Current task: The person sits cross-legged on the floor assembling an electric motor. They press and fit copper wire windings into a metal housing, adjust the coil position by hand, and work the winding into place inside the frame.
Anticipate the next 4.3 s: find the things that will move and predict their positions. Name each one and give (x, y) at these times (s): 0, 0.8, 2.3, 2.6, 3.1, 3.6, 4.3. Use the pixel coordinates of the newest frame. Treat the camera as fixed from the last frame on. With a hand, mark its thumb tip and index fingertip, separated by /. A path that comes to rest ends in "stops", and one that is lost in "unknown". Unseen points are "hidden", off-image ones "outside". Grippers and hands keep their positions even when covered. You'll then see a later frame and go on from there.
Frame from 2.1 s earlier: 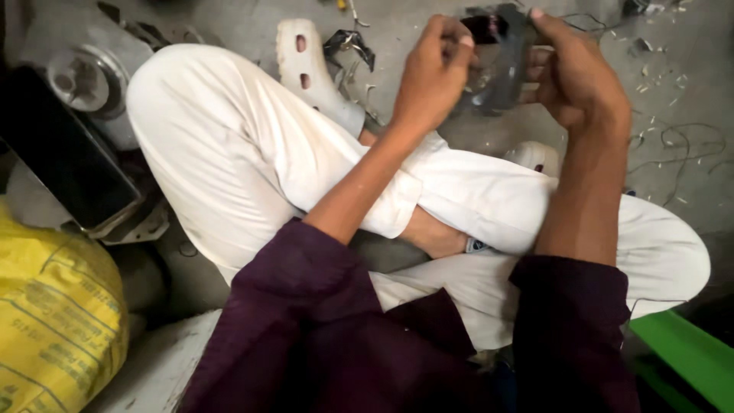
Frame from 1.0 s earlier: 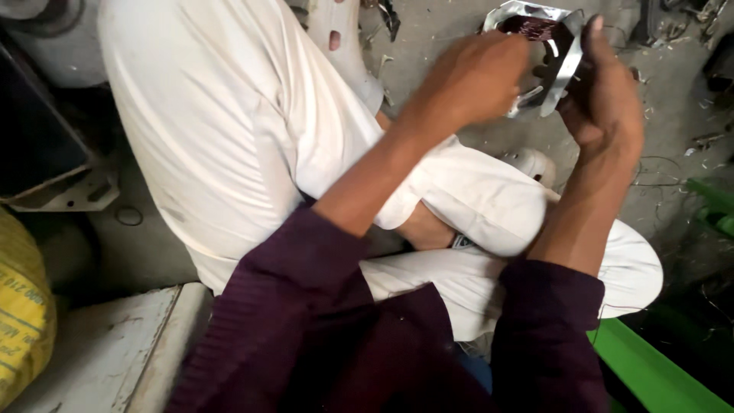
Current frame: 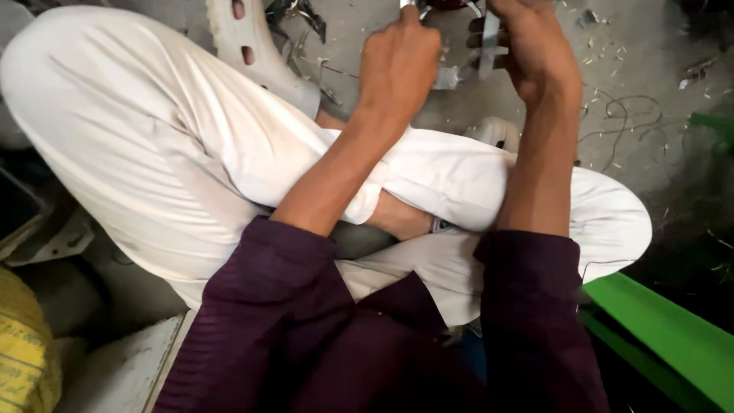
metal motor stator with copper winding: (454, 37) (454, 36) (478, 22) (471, 23) (468, 32) (478, 31) (465, 34)
left hand: (413, 48)/(413, 47) (411, 48)/(414, 34) (461, 49)/(455, 40) (462, 41)/(453, 37) (406, 20)/(406, 18) (454, 17)/outside (443, 30)/(440, 26)
right hand: outside outside/(480, 8) outside outside outside outside outside/(486, 4)

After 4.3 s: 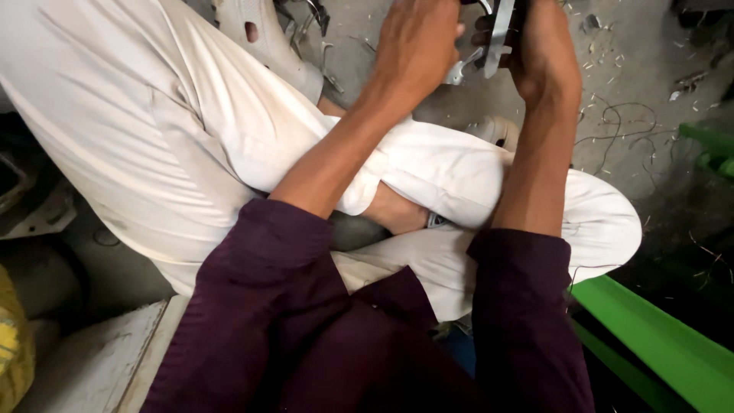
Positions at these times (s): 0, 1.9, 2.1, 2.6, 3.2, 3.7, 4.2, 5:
metal motor stator with copper winding: (470, 30) (481, 32) (475, 35) (471, 29) (427, 14) (418, 13) (424, 14) (424, 7)
right hand: outside/(492, 1) outside outside outside outside outside stops

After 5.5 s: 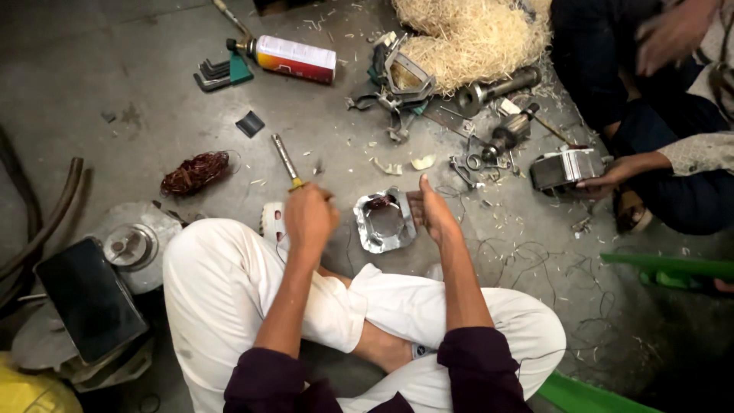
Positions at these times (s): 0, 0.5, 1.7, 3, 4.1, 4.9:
left hand: (339, 201)/(339, 197) (381, 223)/(380, 224) (381, 234)/(379, 225) (301, 183)/(292, 167) (369, 228)/(369, 229) (353, 229)/(357, 226)

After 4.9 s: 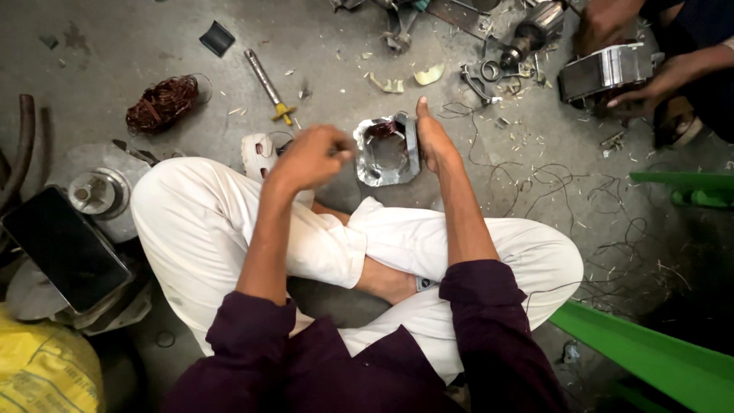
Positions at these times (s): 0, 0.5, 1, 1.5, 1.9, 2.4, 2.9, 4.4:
left hand: (348, 156)/(353, 153) (363, 175)/(358, 171) (366, 148)/(371, 136) (362, 154)/(364, 152) (380, 150)/(385, 143) (285, 99)/(277, 99) (356, 139)/(357, 122) (200, 84)/(193, 66)

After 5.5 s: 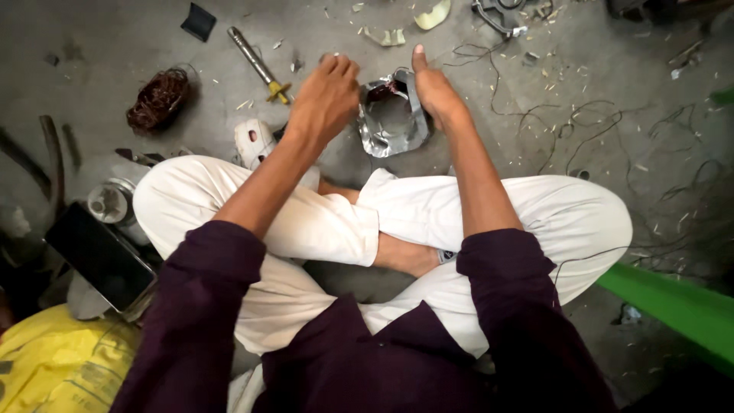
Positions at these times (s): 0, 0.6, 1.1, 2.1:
left hand: (349, 95)/(345, 88) (392, 129)/(387, 132) (357, 119)/(360, 112) (379, 117)/(381, 112)

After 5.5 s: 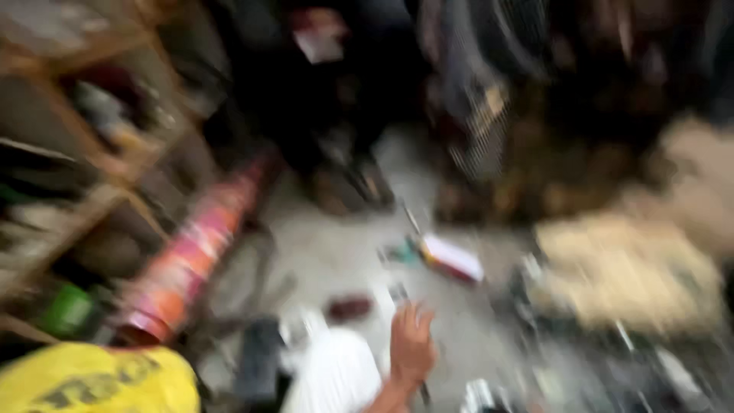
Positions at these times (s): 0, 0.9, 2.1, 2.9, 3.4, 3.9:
metal motor stator with copper winding: (486, 398) outside outside outside outside outside
left hand: (446, 364)/(450, 352) outside outside (430, 382)/(423, 372) outside/(470, 412) outside
right hand: (520, 381)/(500, 398) outside outside outside outside outside

